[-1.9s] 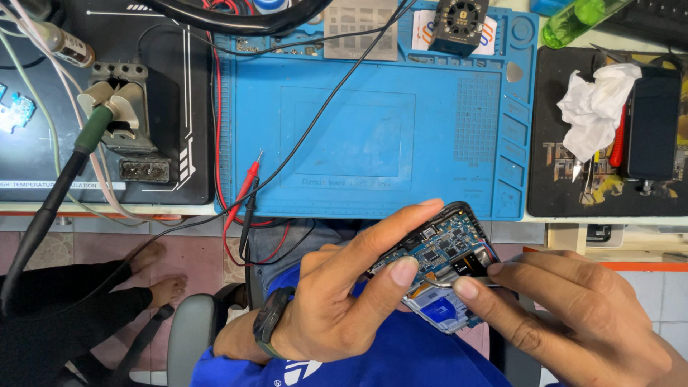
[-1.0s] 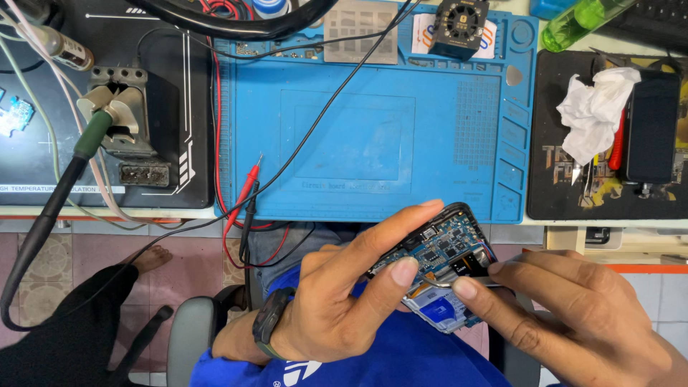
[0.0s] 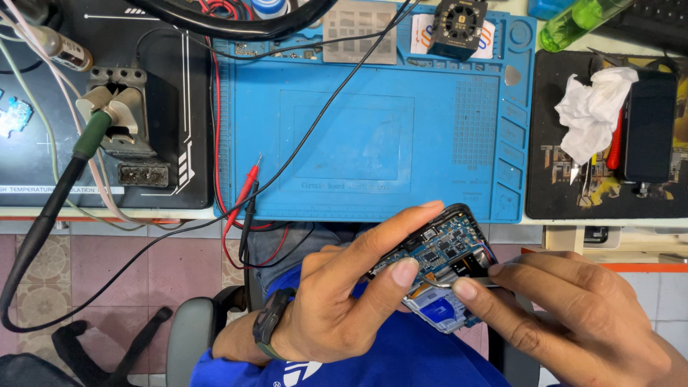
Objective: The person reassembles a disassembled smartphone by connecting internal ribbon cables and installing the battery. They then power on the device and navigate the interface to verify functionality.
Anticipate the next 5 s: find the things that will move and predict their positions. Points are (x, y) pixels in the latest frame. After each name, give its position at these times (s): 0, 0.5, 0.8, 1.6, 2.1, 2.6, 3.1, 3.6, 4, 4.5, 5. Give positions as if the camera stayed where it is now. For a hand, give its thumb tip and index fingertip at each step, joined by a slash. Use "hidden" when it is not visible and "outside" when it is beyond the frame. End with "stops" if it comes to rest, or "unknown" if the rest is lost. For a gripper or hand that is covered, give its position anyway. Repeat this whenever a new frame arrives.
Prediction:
black smartphone: (439, 264) (439, 266) (438, 264) (437, 261) (436, 258) (436, 257) (433, 259) (403, 216) (395, 180) (326, 147) (318, 154)
curved metal tweezers: (484, 284) (484, 285) (484, 284) (483, 280) (482, 276) (482, 275) (601, 352) (502, 272) (433, 272) (339, 259) (440, 149)
left hand: (408, 265)/(424, 205) (408, 266)/(424, 207) (408, 265)/(421, 208) (407, 261)/(422, 202) (406, 257)/(422, 199) (406, 257)/(420, 198) (394, 247)/(408, 190) (369, 184)/(343, 143) (394, 194)/(360, 123) (290, 170)/(325, 107) (254, 159)/(334, 106)
right hand: (487, 330)/(467, 288) (486, 333)/(467, 290) (486, 333)/(468, 288) (482, 326)/(465, 283) (488, 324)/(464, 278) (487, 327)/(459, 275) (537, 332)/(535, 289) (453, 268)/(450, 251) (411, 231)/(425, 212) (346, 259)/(346, 200) (442, 159)/(442, 134)

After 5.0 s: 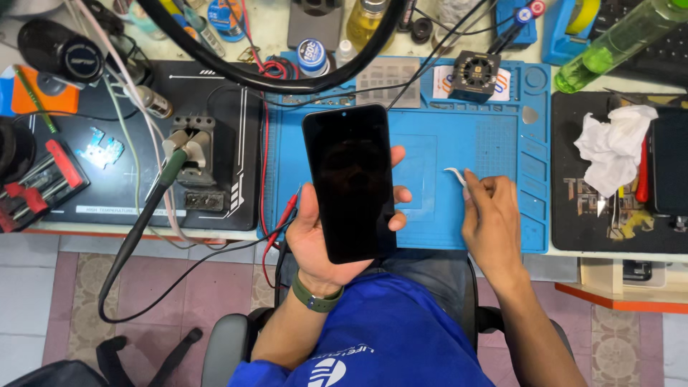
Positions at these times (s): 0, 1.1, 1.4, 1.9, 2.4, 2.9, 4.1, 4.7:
black smartphone: (350, 184) (311, 258) (287, 253) (443, 248) (425, 237) (387, 203) (415, 205) (408, 208)
curved metal tweezers: (462, 181) (475, 189) stops
left hand: (298, 187)/(365, 144) (259, 280)/(324, 215) (227, 272)/(292, 199) (442, 301)/(429, 219) (419, 280)/(418, 231) (351, 237)/(364, 181) (376, 220)/(387, 192) (341, 243)/(402, 183)
right hand: (465, 191)/(465, 167) (292, 256)/(331, 146) (346, 253)/(377, 173) (484, 290)/(462, 208) (450, 233)/(449, 200) (397, 152)/(392, 144) (434, 180)/(434, 155) (432, 166)/(426, 148)

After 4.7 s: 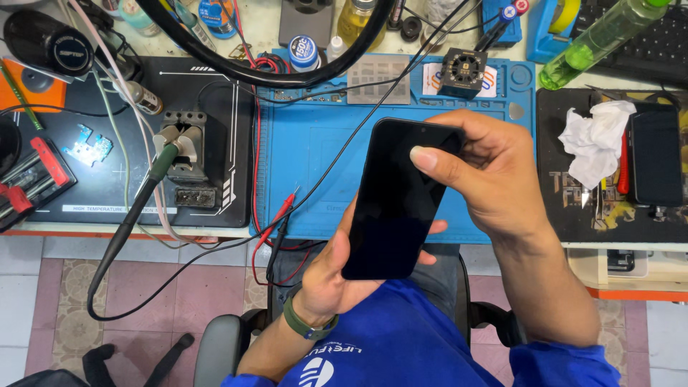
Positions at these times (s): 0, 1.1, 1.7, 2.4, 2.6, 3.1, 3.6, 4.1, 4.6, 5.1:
black smartphone: (400, 199) (390, 209) (397, 188) (448, 137) (489, 92) (427, 167) (417, 172) (396, 164) (331, 142) (205, 155)
curved metal tweezers: (465, 183) (465, 183) (465, 183) (465, 183) (465, 183) (465, 183) (465, 183) (465, 183) (459, 175) (504, 165)
left hand: (335, 233)/(394, 175) (339, 227)/(371, 177) (346, 193)/(388, 147) (384, 134)/(438, 77) (414, 89)/(465, 28) (380, 158)/(417, 124) (372, 166)/(404, 139) (350, 165)/(382, 129) (283, 152)/(311, 110) (155, 190)/(181, 136)
right hand: (423, 157)/(417, 140) (402, 174)/(399, 154) (409, 145)/(406, 130) (507, 57)/(496, 40) outside (464, 107)/(460, 63) (425, 147)/(544, 28) (366, 207)/(466, 97) (471, 183)/(486, 159) (402, 186)/(406, 173)

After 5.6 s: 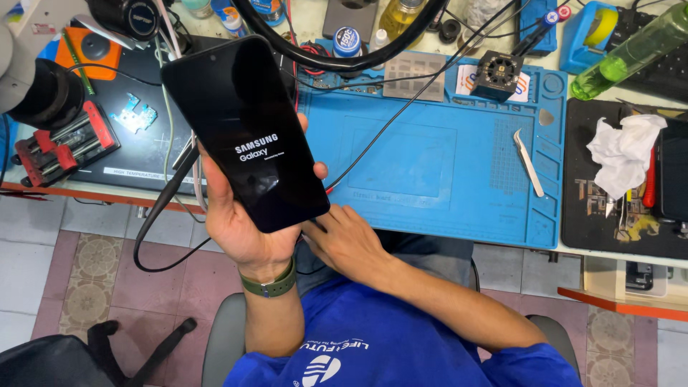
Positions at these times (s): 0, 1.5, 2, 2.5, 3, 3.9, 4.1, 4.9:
black smartphone: (247, 138) (350, 122) (467, 125) (546, 142) (612, 93) (543, 114) (537, 110) (519, 119)
red multimeter probe: (329, 191) hidden (320, 134) stops
black multimeter probe: (306, 231) hidden (324, 182) stops
left hand: (202, 168)/(229, 118) (300, 133)/(324, 83) (416, 121)/(449, 80) (498, 132)/(529, 93) (567, 70)/(602, 32) (511, 89)/(541, 58) (505, 84)/(541, 52) (470, 103)/(507, 66)
right hand: (313, 239)/(304, 222) (366, 192)/(363, 183) (417, 317)/(404, 285) (410, 306)/(405, 287) (407, 281)/(405, 268) unknown

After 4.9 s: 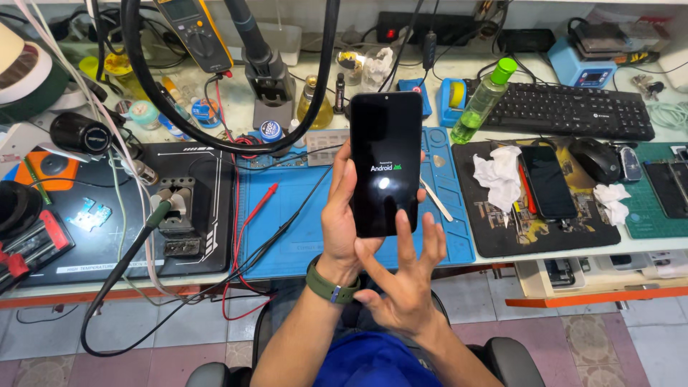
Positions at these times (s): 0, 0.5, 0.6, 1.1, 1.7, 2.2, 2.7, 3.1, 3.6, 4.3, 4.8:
black smartphone: (386, 164) (400, 171) (396, 180) (403, 154) (371, 199) (382, 220) (387, 224) (370, 219) (396, 226) (409, 222) (453, 197)
left hand: (348, 160)/(369, 132) (351, 182)/(372, 140) (353, 190)/(372, 147) (361, 154)/(377, 125) (330, 209)/(349, 173) (338, 225)/(360, 192) (341, 236)/(361, 199) (325, 254)/(335, 209) (355, 274)/(363, 234) (365, 239)/(382, 197) (391, 198)/(427, 156)
right hand: (363, 286)/(364, 235) (434, 264)/(508, 217) (389, 258)/(504, 186) (389, 154)/(518, 57) (368, 250)/(447, 166) (380, 198)/(472, 100) (374, 209)/(465, 111) (374, 307)/(456, 238) (401, 305)/(453, 245) (408, 266)/(476, 202) (497, 166)/(571, 90)

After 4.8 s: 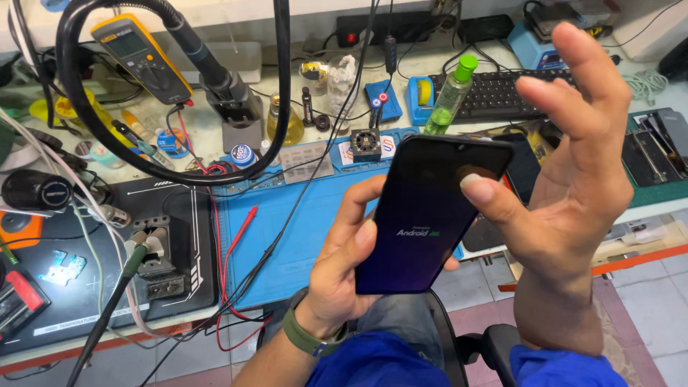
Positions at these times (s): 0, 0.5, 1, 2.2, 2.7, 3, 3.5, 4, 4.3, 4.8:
black smartphone: (428, 215) (392, 262) (384, 263) (343, 178) (404, 83) (360, 186) (343, 229) (346, 232) (348, 232) (355, 211)
left hand: (366, 225)/(397, 176) (348, 270)/(370, 232) (347, 265)/(370, 231) (304, 176)/(325, 142) (351, 68)/(385, 38) (328, 181)/(347, 152) (316, 228)/(328, 205) (319, 231)/(332, 211) (320, 233)/(332, 211) (319, 218)/(332, 189)
right hand: (466, 180)/(526, 100) (405, 184)/(454, 88) (360, 185)/(382, 91) (398, 217)/(403, 234) (391, 218)/(402, 231) (398, 219)/(403, 228) (365, 230)/(367, 206) (369, 236)/(371, 211) (370, 236)/(372, 211) (383, 221)/(387, 190)

